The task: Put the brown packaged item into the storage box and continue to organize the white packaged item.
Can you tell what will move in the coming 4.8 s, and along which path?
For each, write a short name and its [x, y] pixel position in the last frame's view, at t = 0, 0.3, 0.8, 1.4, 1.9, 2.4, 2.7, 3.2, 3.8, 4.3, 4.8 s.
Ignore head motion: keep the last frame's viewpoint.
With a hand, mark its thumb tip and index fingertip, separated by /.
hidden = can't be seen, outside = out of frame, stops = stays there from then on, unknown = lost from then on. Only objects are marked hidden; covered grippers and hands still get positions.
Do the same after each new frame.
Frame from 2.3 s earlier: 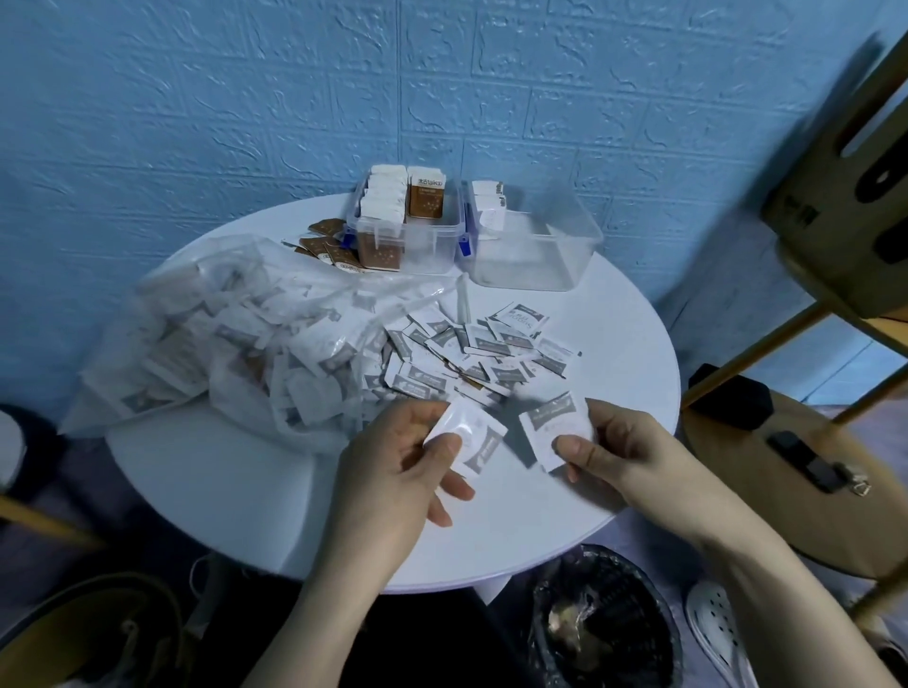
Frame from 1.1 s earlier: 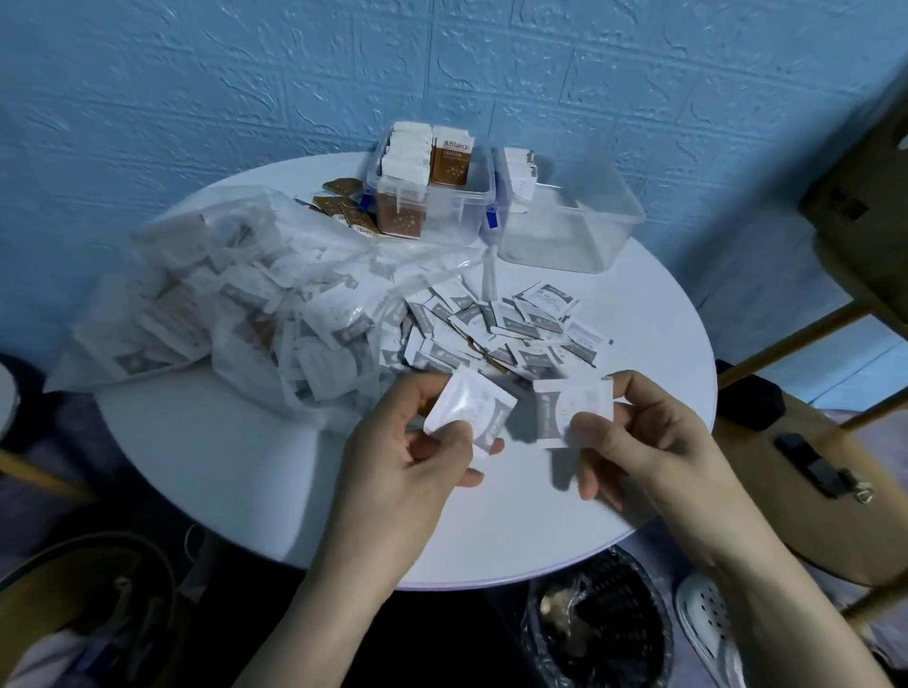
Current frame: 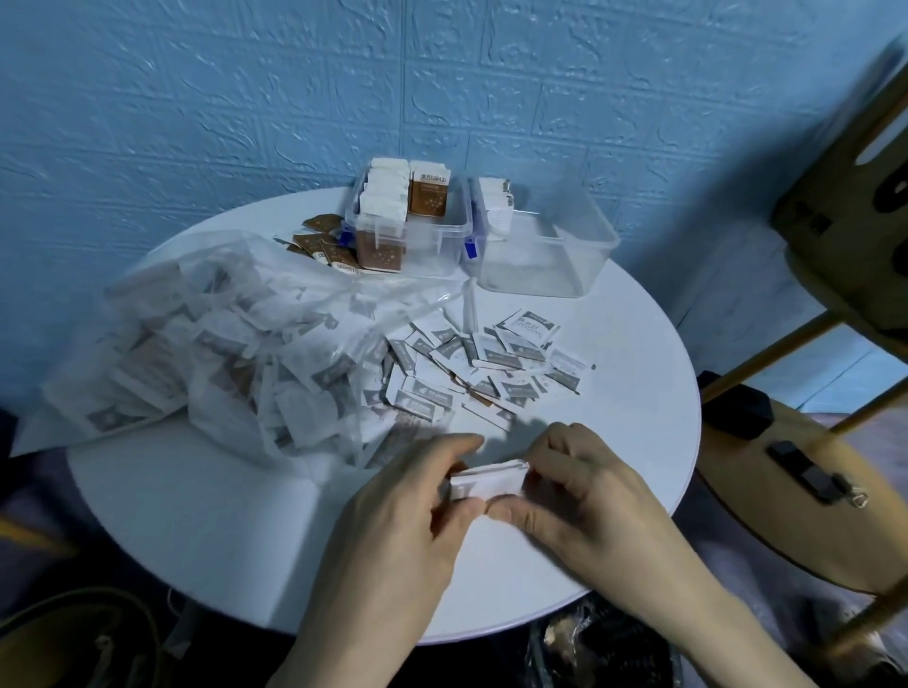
stack of white sachets: [488, 481] [484, 484] [467, 457] [475, 457] [468, 468] [466, 466] stops
left hand: [484, 500]/[492, 431] [479, 510]/[491, 467] [467, 482]/[472, 437] [486, 492]/[474, 423] [464, 493]/[469, 448] [466, 495]/[474, 443] [462, 492]/[468, 432] [461, 489]/[470, 434] [465, 477]/[470, 431] [471, 480]/[464, 435] [458, 490]/[463, 429]
right hand: [491, 503]/[527, 500] [563, 369]/[571, 351] [600, 359]/[646, 391] [486, 481]/[528, 472] [537, 331]/[540, 313] [544, 381]/[517, 348] [549, 415]/[548, 360] [551, 416]/[567, 377] [555, 456]/[554, 462] [543, 420]/[548, 417] [558, 385]/[579, 387]

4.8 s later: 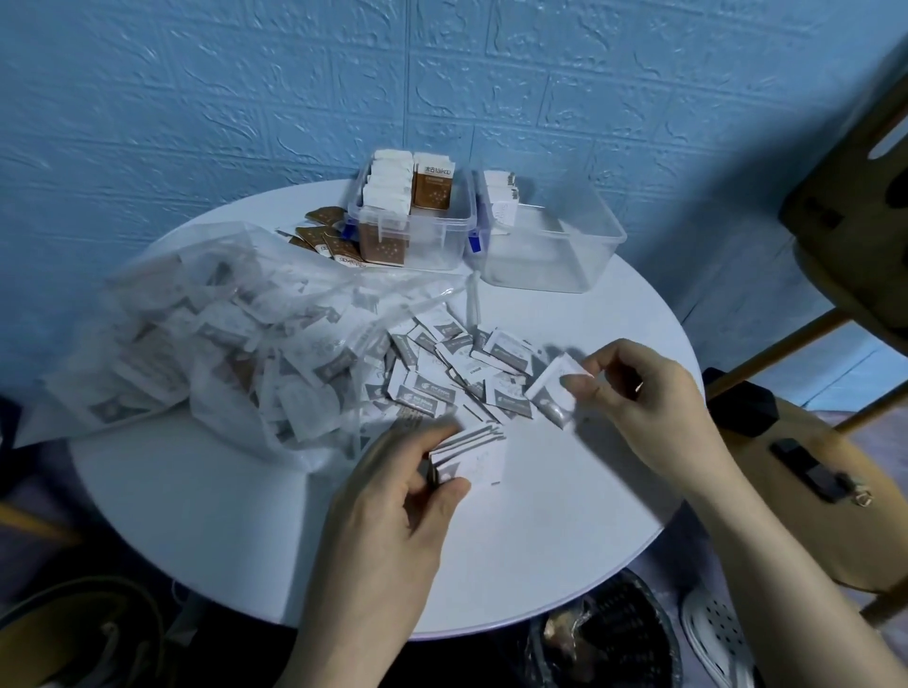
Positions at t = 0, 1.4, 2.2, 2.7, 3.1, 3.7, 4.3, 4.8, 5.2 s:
stack of white sachets: [468, 455] [468, 452] [473, 449] [471, 455] [470, 459] [478, 457] [489, 462] [493, 462] [498, 450]
left hand: [460, 486]/[466, 425] [464, 488]/[467, 420] [482, 500]/[470, 415] [470, 491]/[470, 421] [472, 494]/[461, 410] [486, 497]/[466, 411] [485, 488]/[473, 399] [476, 491]/[467, 393] [479, 480]/[474, 379]
right hand: [563, 381]/[583, 383] [534, 345]/[536, 325] [485, 488]/[513, 459] [525, 331]/[529, 318] [513, 353]/[531, 318] [512, 492]/[527, 463] [471, 501]/[465, 430] [481, 496]/[483, 431] [484, 484]/[478, 428]

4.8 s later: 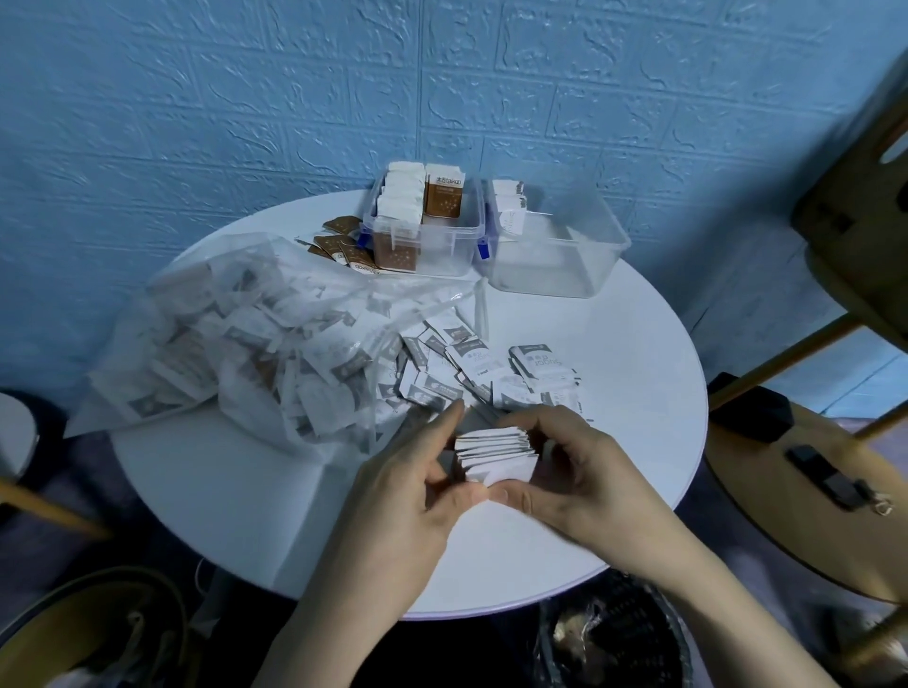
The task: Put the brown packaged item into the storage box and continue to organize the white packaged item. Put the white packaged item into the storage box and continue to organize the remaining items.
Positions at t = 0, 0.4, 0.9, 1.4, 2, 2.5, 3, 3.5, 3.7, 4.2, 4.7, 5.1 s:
stack of white sachets: [497, 457] [502, 445] [564, 309] [556, 193] [510, 227] stops
left hand: [481, 484]/[472, 392] [484, 474]/[480, 378] [547, 333]/[527, 228] [513, 274]/[506, 204] [501, 288]/[496, 219] [498, 291]/[495, 221] [497, 294]/[495, 221] [497, 294]/[496, 223] [497, 295]/[496, 224] [505, 275]/[503, 209] [492, 379]/[471, 360] [473, 336]/[473, 316]
right hand: [485, 488]/[487, 427] [488, 477]/[482, 424] [537, 347]/[527, 303] [547, 220]/[547, 196] [511, 246]/[503, 219] [510, 254]/[530, 250] [495, 241]/[521, 227] [502, 258]/[518, 245] [502, 257]/[520, 245] [524, 207]/[536, 164] [528, 374]/[529, 343] [502, 417]/[504, 367]

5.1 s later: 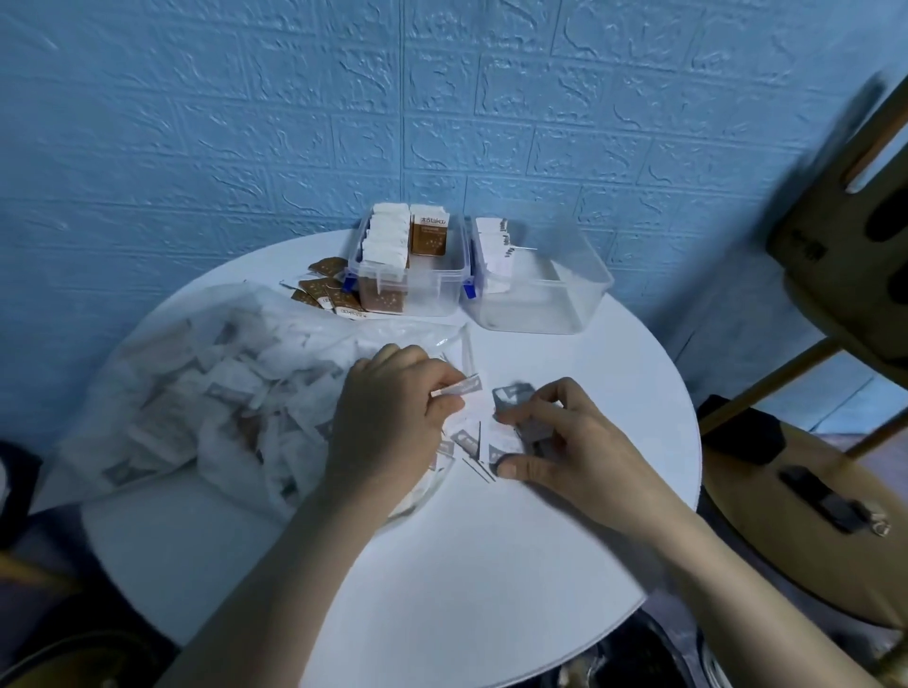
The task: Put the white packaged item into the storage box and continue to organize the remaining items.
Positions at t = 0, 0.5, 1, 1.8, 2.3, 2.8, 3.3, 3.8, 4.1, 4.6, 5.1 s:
stack of white sachets: [457, 387] [463, 502] [458, 503] [459, 511] [457, 512] [459, 508] [468, 519] [474, 523] [466, 525] [459, 526] [465, 515]
left hand: [461, 385]/[461, 364] [451, 511]/[445, 490] [448, 524]/[441, 484] [451, 523]/[439, 509] [449, 527]/[441, 505] [457, 526]/[448, 478] [467, 539]/[453, 498] [472, 543]/[464, 483] [470, 545]/[456, 500] [464, 547]/[447, 508] [467, 548]/[461, 460]
right hand: [493, 468]/[494, 414] [497, 468]/[489, 434] [488, 474]/[484, 416] [503, 456]/[511, 460] [477, 459]/[492, 427] [487, 493]/[501, 493] [511, 482]/[516, 425] [504, 495]/[502, 492] [513, 467]/[506, 445] [512, 469]/[512, 461] [511, 491]/[514, 514]

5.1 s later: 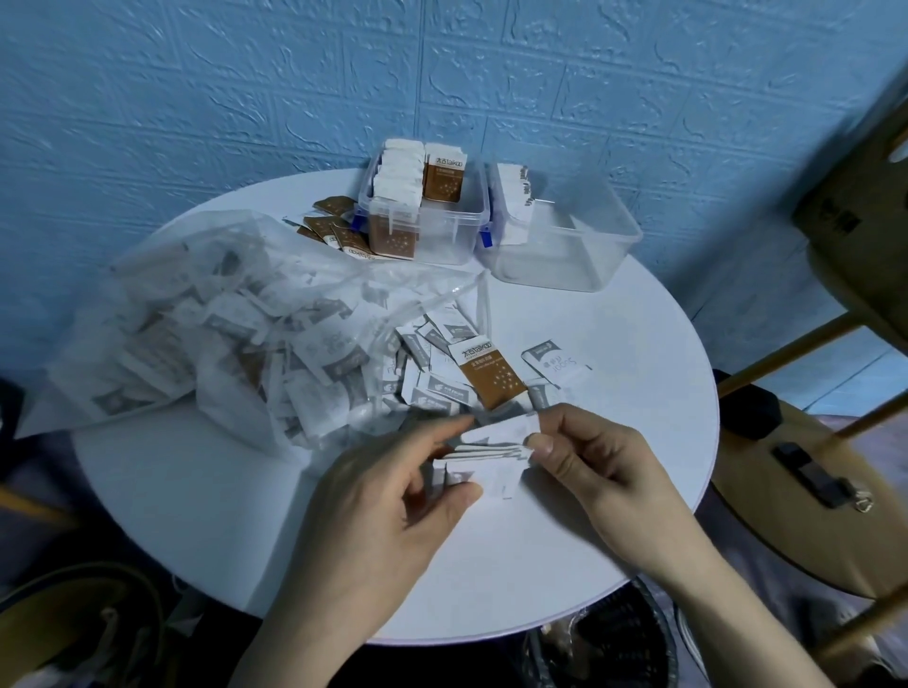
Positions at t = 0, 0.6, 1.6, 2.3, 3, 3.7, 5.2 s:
stack of white sachets: [482, 462] [479, 469] [485, 471] [478, 471] [486, 451] [491, 459] [552, 342]
left hand: [485, 495]/[482, 406] [484, 490]/[478, 429] [489, 503]/[483, 435] [490, 498]/[475, 443] [487, 485]/[478, 409] [495, 486]/[523, 420] [552, 388]/[533, 333]
right hand: [531, 441]/[531, 465] [560, 351]/[574, 338] [518, 461]/[516, 455] [553, 423]/[567, 395] [506, 493]/[489, 432] [487, 492]/[492, 436] [529, 367]/[523, 326]

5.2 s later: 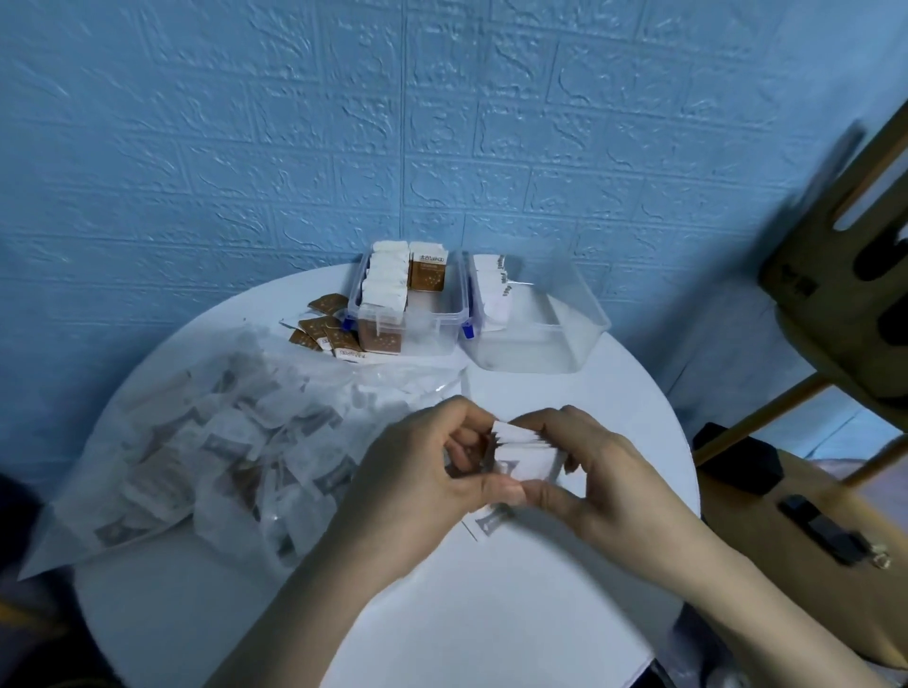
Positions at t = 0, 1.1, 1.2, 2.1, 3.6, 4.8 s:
stack of white sachets: [524, 454] [497, 313] [495, 313] [498, 317] [501, 321] [491, 295]
left hand: [527, 497]/[506, 446] [489, 365]/[479, 313] [488, 366]/[478, 314] [486, 366]/[478, 313] [485, 367]/[476, 315] [456, 359]/[455, 319]
right hand: [503, 482]/[496, 439] [495, 329]/[492, 311] [497, 328]/[491, 310] [492, 330]/[518, 329] [488, 334]/[498, 318] [496, 303]/[492, 275]

